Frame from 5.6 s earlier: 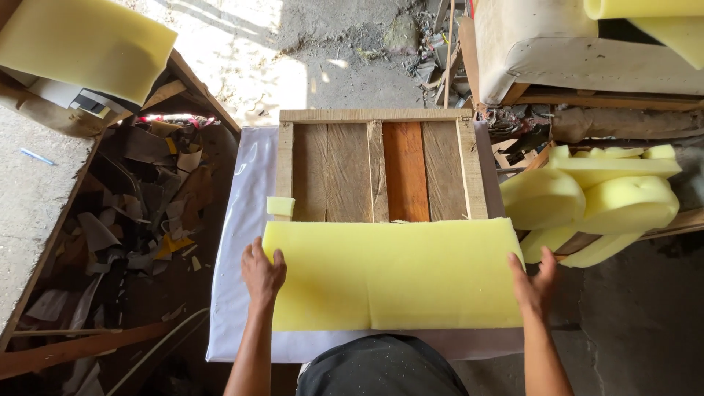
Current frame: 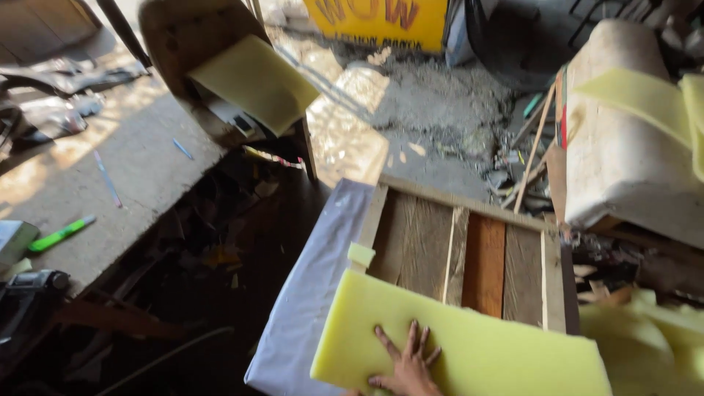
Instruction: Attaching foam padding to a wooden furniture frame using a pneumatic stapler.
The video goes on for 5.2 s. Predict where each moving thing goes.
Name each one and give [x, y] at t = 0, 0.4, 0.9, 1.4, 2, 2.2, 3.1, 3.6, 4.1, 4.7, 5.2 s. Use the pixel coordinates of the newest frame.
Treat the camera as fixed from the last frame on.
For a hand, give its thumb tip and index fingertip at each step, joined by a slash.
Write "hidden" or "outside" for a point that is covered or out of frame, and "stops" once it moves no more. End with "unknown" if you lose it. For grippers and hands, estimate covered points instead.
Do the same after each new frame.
long yellow foam sheet: [460, 346] [466, 366] [457, 362] [470, 358] [462, 361] [456, 358] [453, 362] [425, 336] [382, 324] [445, 360] [451, 364]
black pneumatic stapler: [28, 306] [28, 306] [28, 306] [28, 306] [28, 306] [28, 306] [28, 306] [28, 306] [28, 306] [6, 305] [14, 306]
left hand: outside/[381, 354] [360, 283]/[342, 277] [355, 284]/[343, 281] [314, 386]/[290, 375] [378, 347]/[362, 325] [377, 343]/[361, 322] [381, 345]/[362, 321] [376, 340]/[359, 322] [266, 334]/[266, 322] [28, 325]/[5, 305] [33, 313]/[20, 318]
right hand: [379, 368]/[379, 326] [365, 375]/[376, 323] [365, 371]/[376, 320] [368, 376]/[378, 324] [384, 360]/[387, 321] [486, 335]/[492, 316] [554, 334]/[576, 326] [372, 395]/[378, 332] [380, 331]/[374, 282] outside/[384, 348] outside/[385, 347]

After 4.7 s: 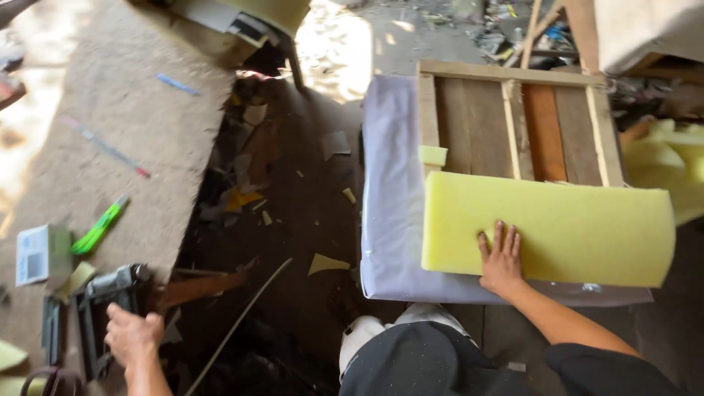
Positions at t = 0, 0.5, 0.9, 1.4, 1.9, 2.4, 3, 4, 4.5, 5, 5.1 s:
long yellow foam sheet: [547, 229] [549, 230] [559, 232] [562, 229] [562, 224] [547, 221] [538, 222] [557, 222] stops
black pneumatic stapler: [110, 308] [127, 307] [307, 326] [406, 347] [440, 339] [472, 337] [477, 307] [484, 289] [501, 285] [488, 294] [488, 292]
left hand: [149, 317]/[112, 309] [155, 307]/[142, 314] [322, 329]/[316, 332] [431, 361]/[422, 357] [466, 356]/[449, 348] [500, 354]/[465, 338] [502, 333]/[493, 333] [504, 316]/[497, 317] [519, 311]/[512, 310] [506, 324]/[500, 324] [505, 321]/[499, 320]
right hand: [484, 279]/[482, 235] [488, 271]/[481, 234] [488, 275]/[484, 237] [477, 280]/[477, 242] [483, 283]/[471, 245] [481, 259]/[470, 239] [479, 254]/[465, 237] [476, 260]/[466, 239] stops

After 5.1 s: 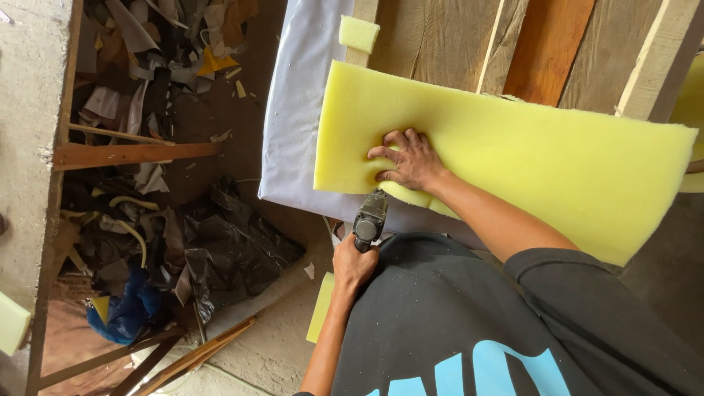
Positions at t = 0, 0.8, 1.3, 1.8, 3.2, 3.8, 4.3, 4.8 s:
long yellow foam sheet: [498, 155] [498, 165] [492, 166] [507, 160] [511, 160] [509, 157] [489, 151] [484, 156]
black pneumatic stapler: [370, 219] [336, 240] [301, 183] [307, 61] [342, 58] [338, 88] [360, 147] [365, 185]
left hand: [371, 252]/[368, 250] [339, 273]/[335, 275] [303, 219]/[299, 219] [310, 96]/[310, 98] [326, 80]/[324, 84] [326, 118]/[321, 118] [344, 184]/[340, 177] [357, 224]/[351, 219]
right hand: [375, 180]/[372, 152] [364, 152]/[367, 112] [358, 140]/[361, 98] [369, 138]/[364, 103] [373, 137]/[367, 111] [369, 134]/[373, 96] [422, 125]/[426, 104] [475, 172]/[477, 143]

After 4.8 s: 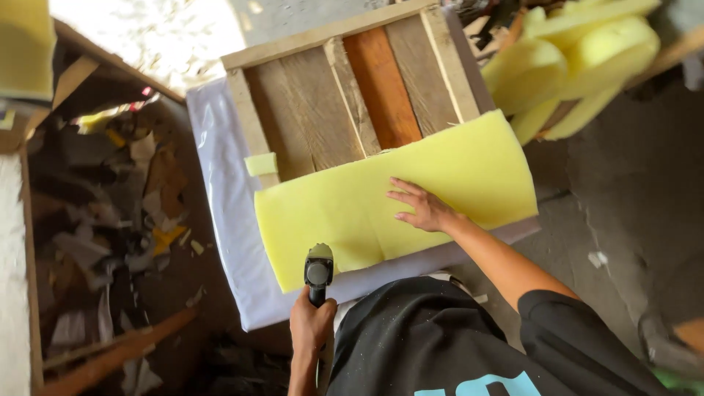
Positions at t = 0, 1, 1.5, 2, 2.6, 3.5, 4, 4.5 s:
long yellow foam sheet: [398, 201] [400, 198] [404, 192] [407, 187] [406, 184] [407, 191] [399, 192] [394, 199]
black pneumatic stapler: [318, 273] [475, 325] [498, 319] [513, 276] [483, 247] [481, 262] [483, 246] [479, 244]
left hand: [328, 307]/[321, 306] [503, 342]/[478, 328] [529, 332]/[498, 325] [545, 288]/[513, 282] [515, 253]/[506, 252] [514, 266]/[506, 264] [517, 257]/[508, 252] [508, 260]/[505, 258]
right hand: [400, 215]/[388, 195] [493, 223]/[453, 208] [496, 202]/[451, 194] [472, 212]/[446, 197] [453, 206]/[440, 194] [475, 220]/[462, 212] [458, 210]/[456, 209] [458, 209]/[457, 213]

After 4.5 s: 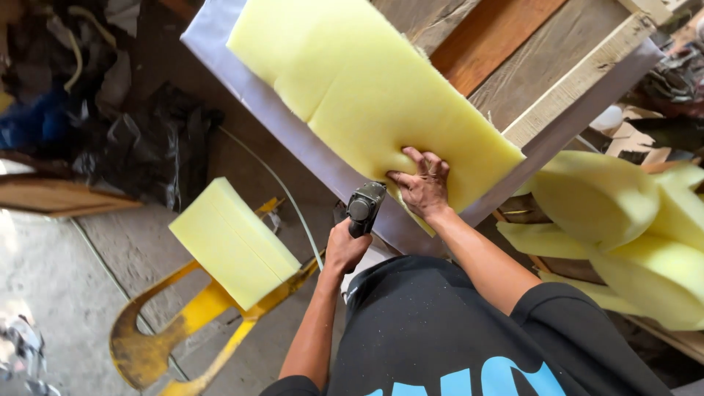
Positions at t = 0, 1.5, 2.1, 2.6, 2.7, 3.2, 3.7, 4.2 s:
long yellow foam sheet: [368, 101] [373, 97] [374, 96] [369, 97] [368, 96] [373, 101] [397, 97] [409, 98]
black pneumatic stapler: [364, 207] [372, 211] [377, 210] [329, 237] [329, 234] [362, 184] [468, 169] [517, 146]
left hand: [362, 240]/[363, 237] [363, 242]/[363, 239] [367, 240]/[368, 233] [323, 270]/[321, 268] [321, 264]/[317, 263] [351, 222]/[352, 225] [457, 207]/[450, 203] [505, 183]/[501, 177]
right hand: [394, 176]/[389, 177] [389, 178]/[387, 177] [390, 175]/[388, 174] [392, 178]/[402, 159] [399, 167]/[411, 142] [450, 145]/[462, 127] [474, 158]/[509, 146] [479, 168]/[499, 162]

